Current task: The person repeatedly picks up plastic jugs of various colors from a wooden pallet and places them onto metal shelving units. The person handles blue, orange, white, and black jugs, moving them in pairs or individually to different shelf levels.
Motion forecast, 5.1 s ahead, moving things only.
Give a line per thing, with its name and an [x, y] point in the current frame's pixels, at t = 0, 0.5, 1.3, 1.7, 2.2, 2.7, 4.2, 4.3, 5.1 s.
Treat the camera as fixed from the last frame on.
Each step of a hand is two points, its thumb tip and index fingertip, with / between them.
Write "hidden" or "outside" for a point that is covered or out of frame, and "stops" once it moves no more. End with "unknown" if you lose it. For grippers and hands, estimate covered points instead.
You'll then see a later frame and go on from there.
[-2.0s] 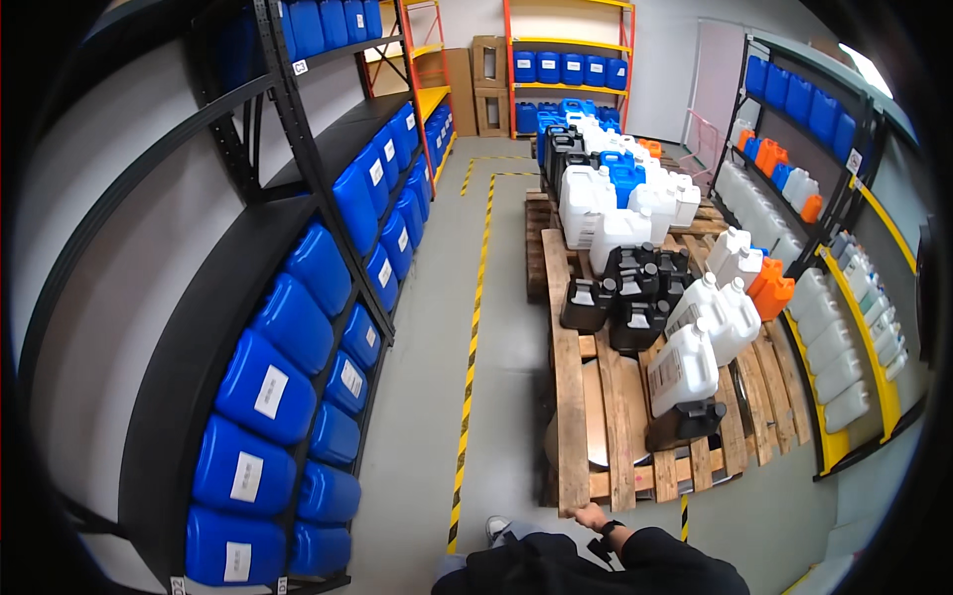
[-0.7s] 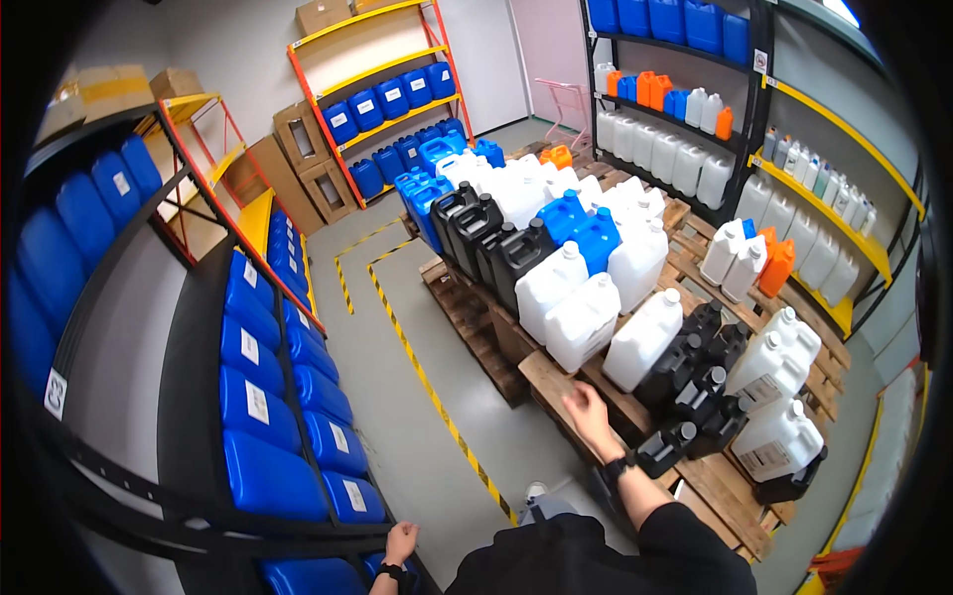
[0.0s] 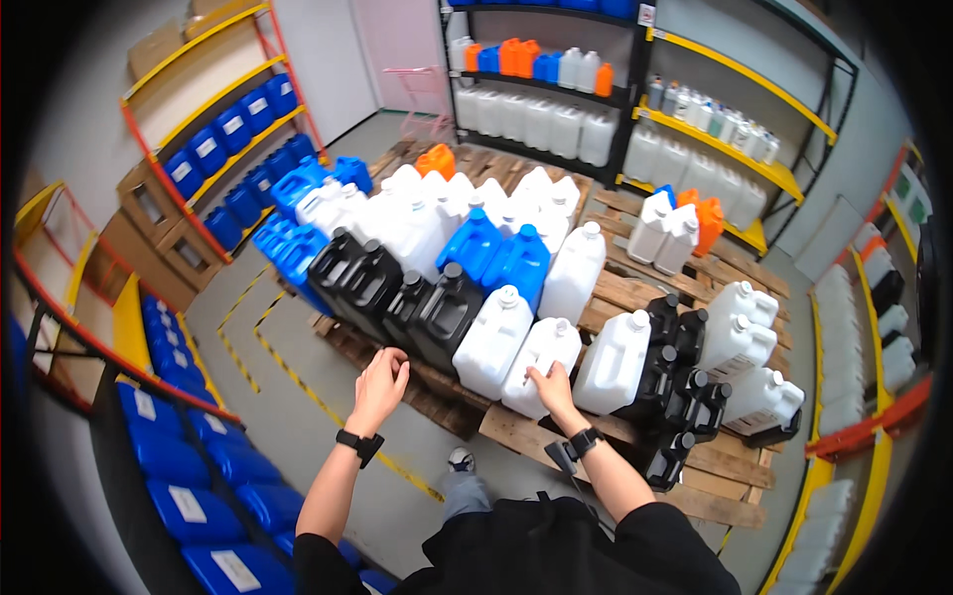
large black jug: [445, 317] [448, 312] [483, 487] [635, 588] [742, 584] [808, 548] hidden hidden hidden
white jug with blue cap logo: [493, 342] [501, 343] [540, 556] outside outside outside hidden hidden hidden
left hand: [407, 368]/[399, 359] [451, 318]/[438, 312] [471, 488]/[467, 468] [623, 585]/[626, 565] [739, 586]/[739, 571] [806, 547]/[805, 535] unknown
right hand: [529, 370]/[539, 367] [487, 348]/[519, 336] [534, 570]/[557, 550] outside outside outside unknown

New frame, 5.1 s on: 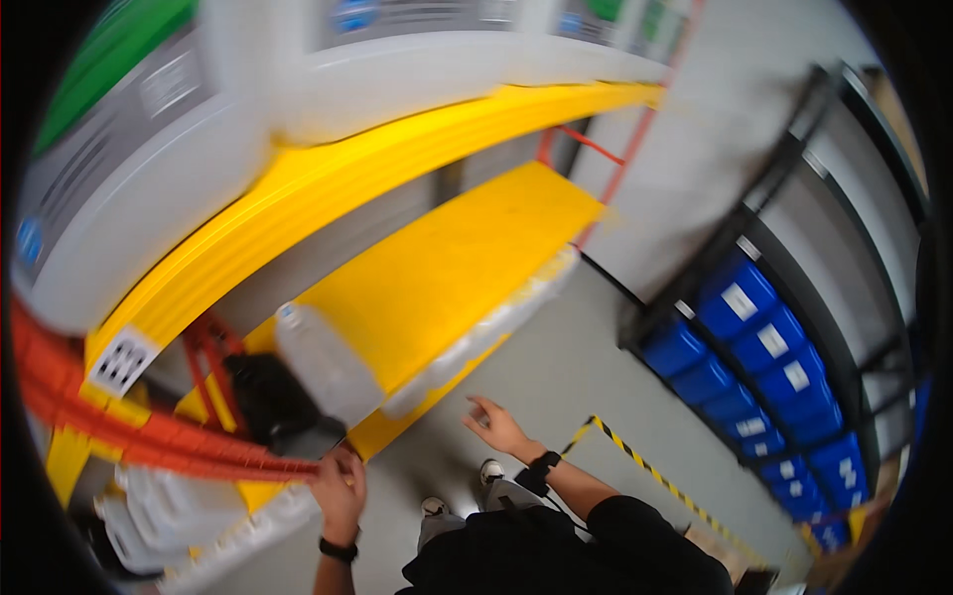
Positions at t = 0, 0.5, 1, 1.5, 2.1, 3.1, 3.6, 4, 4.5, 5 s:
left hand: [358, 458]/[347, 454] [467, 468]/[457, 465] [581, 413]/[572, 415] [652, 390]/[645, 389] [743, 427]/[738, 424] [795, 486]/[793, 485] [804, 487]/[801, 486] [804, 497]/[802, 496] [823, 547]/[821, 546] unknown
right hand: [471, 422]/[477, 400] [576, 568]/[569, 573] [593, 559]/[584, 560] [674, 529]/[667, 532] [714, 537]/[709, 540] [731, 551]/[733, 550] [795, 578]/[790, 583] unknown

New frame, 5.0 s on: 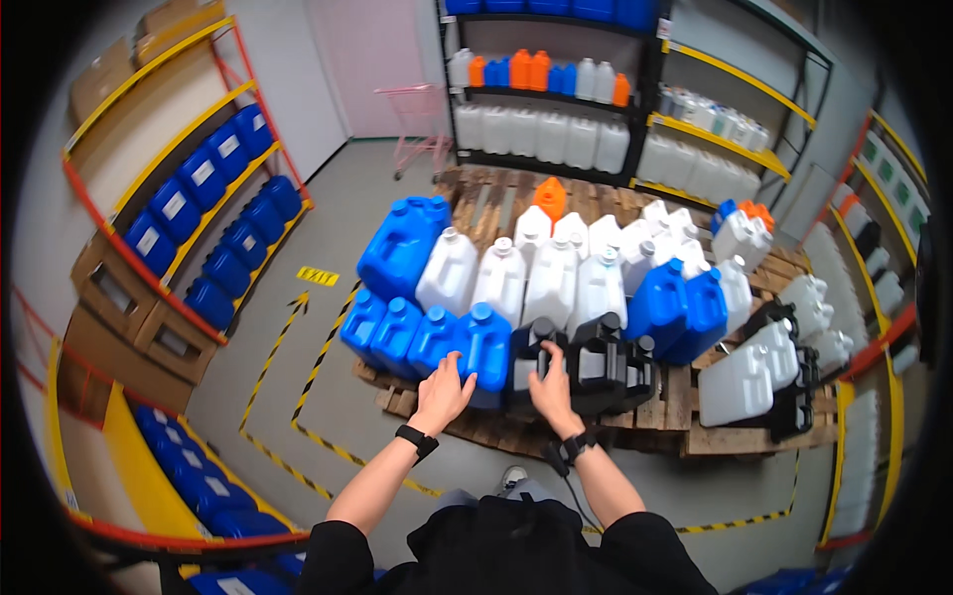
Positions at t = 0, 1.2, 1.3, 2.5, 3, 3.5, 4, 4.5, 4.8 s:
blue jug: [481, 353] [617, 512] [624, 514] [816, 478] [846, 453] [870, 427] [891, 407] [908, 386] [906, 383]
tall black jug: [533, 361] outside outside [755, 591] [817, 553] [846, 522] [874, 482] hidden hidden
left hand: [472, 378]/[457, 359] [614, 520]/[638, 505] [623, 521]/[647, 506] [829, 473]/[837, 463] [858, 450]/[863, 439] [880, 424]/[883, 415] [900, 401]/[902, 394] unknown
right hand: [536, 372]/[550, 342] outside outside [775, 594]/outside [833, 551]/[838, 549] unknown

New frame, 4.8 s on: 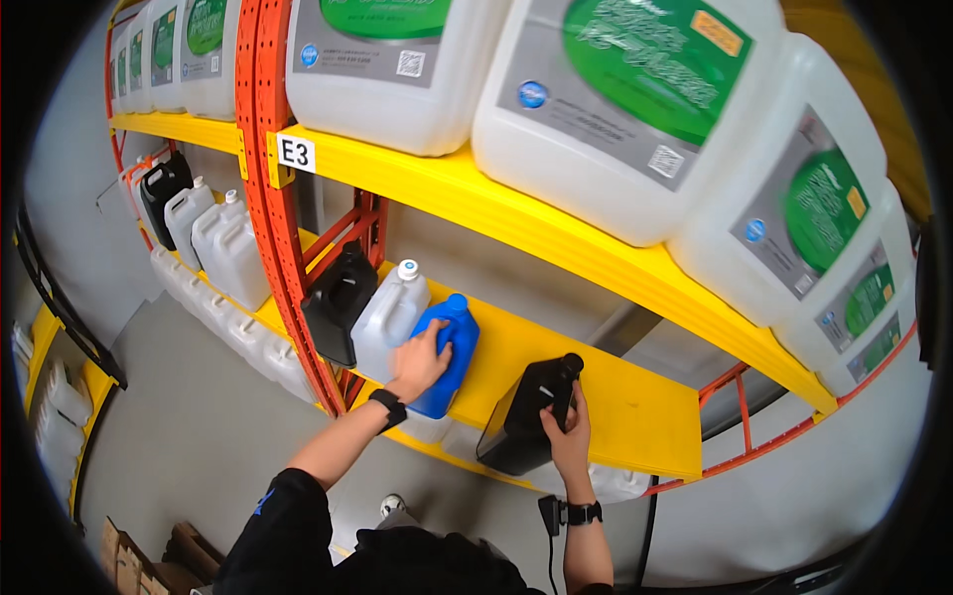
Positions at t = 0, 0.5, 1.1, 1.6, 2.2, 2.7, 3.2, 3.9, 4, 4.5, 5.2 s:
blue jug: [442, 354] [434, 336] [428, 354] stops
tall black jug: [532, 415] [487, 364] [486, 374] stops
left hand: [449, 346]/[443, 326] [453, 332]/[443, 311] outside outside outside outside [225, 588]/outside [151, 556]/[162, 565] [132, 554]/[142, 560] unknown
right hand: [541, 414]/[574, 382] [491, 361]/[518, 331] [453, 498]/[435, 478] [459, 501]/[459, 496] [399, 525]/[407, 522] [307, 468]/[315, 470] [225, 439]/[232, 439] [155, 402]/[158, 399] [126, 390]/[129, 389] [78, 430]/[80, 431] unknown

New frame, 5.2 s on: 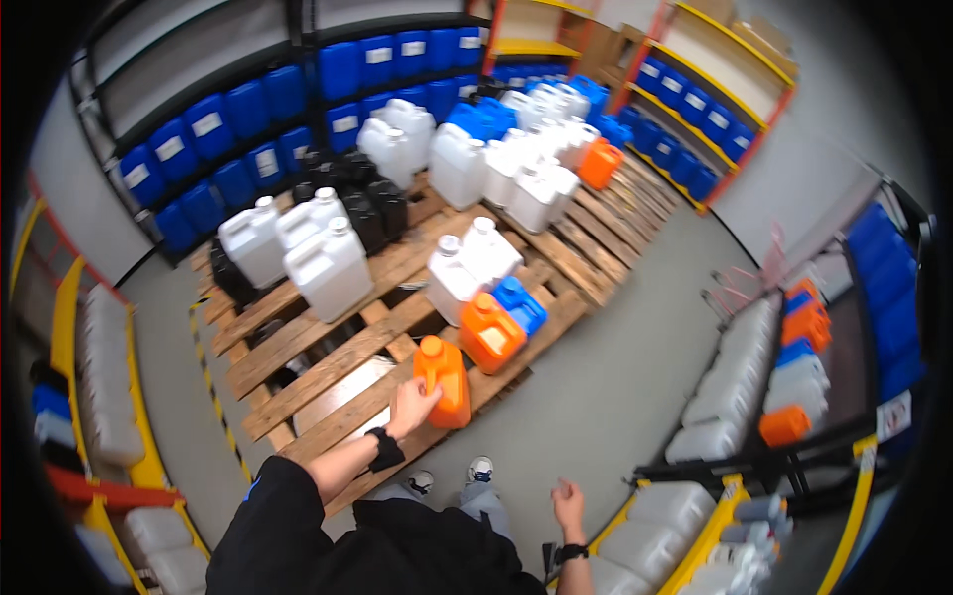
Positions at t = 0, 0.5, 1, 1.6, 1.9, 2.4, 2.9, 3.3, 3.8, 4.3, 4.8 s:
small orange jug: [441, 382] [341, 557] outside outside outside [121, 520] [78, 403] [64, 355] [44, 340] [42, 360] [37, 358]
small orange jug: [490, 333] [483, 341] [394, 463] [221, 588] [180, 559] [141, 459] [125, 365] [113, 314] [69, 285] [42, 324] [43, 346]
left hand: [444, 388]/[429, 398] [358, 561]/[358, 573] outside outside outside [127, 524]/[133, 539] [82, 404]/[86, 418] [69, 352]/[72, 367] [50, 339]/[52, 349] [50, 350]/[50, 363] [47, 356]/[47, 366]
right hand: [551, 493]/[558, 484] [495, 331]/[499, 310] [404, 454]/[401, 431] [223, 577]/[210, 567] [183, 552]/[175, 544] [145, 456]/[141, 444] [126, 353]/[128, 341] [118, 305]/[116, 299] [73, 276]/[69, 275] [45, 316]/[42, 316] [48, 346]/[46, 349]

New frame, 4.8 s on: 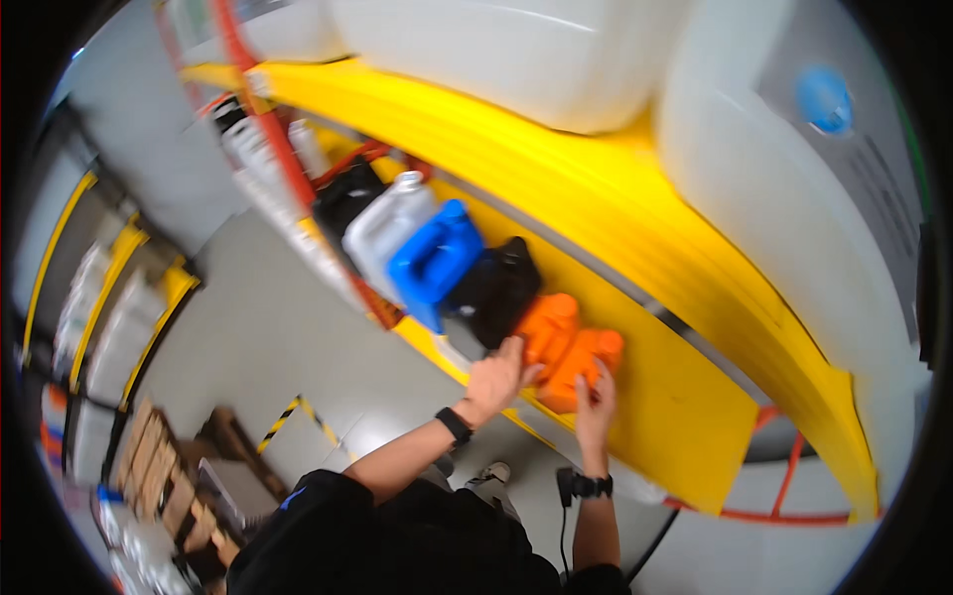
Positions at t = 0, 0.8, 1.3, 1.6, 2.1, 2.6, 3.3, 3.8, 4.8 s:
small orange jug: [546, 332] hidden hidden hidden hidden hidden [546, 358] stops
small black jug: [201, 569] [201, 569] [201, 569] [201, 569] [201, 569] [198, 563] [254, 563] [303, 525] [507, 506]
white labeled jug: [160, 569] [160, 569] [160, 569] [160, 569] [160, 569] [160, 569] [171, 563] [214, 585] outside
left hand: [538, 369]/[519, 350] [343, 556]/[348, 560] [326, 545]/[334, 546] [320, 558]/[328, 560] [221, 574]/[220, 577] [202, 567]/[204, 574] [244, 561]/[255, 557] [301, 530]/[309, 517] [497, 517]/[492, 499]
right hand: [581, 383]/[597, 366] [449, 431]/[452, 429] [358, 398]/[369, 389] [329, 391]/[339, 386] [270, 396]/[273, 395] [199, 446]/[200, 445] [159, 564]/[149, 562] [140, 578]/[134, 579] outside

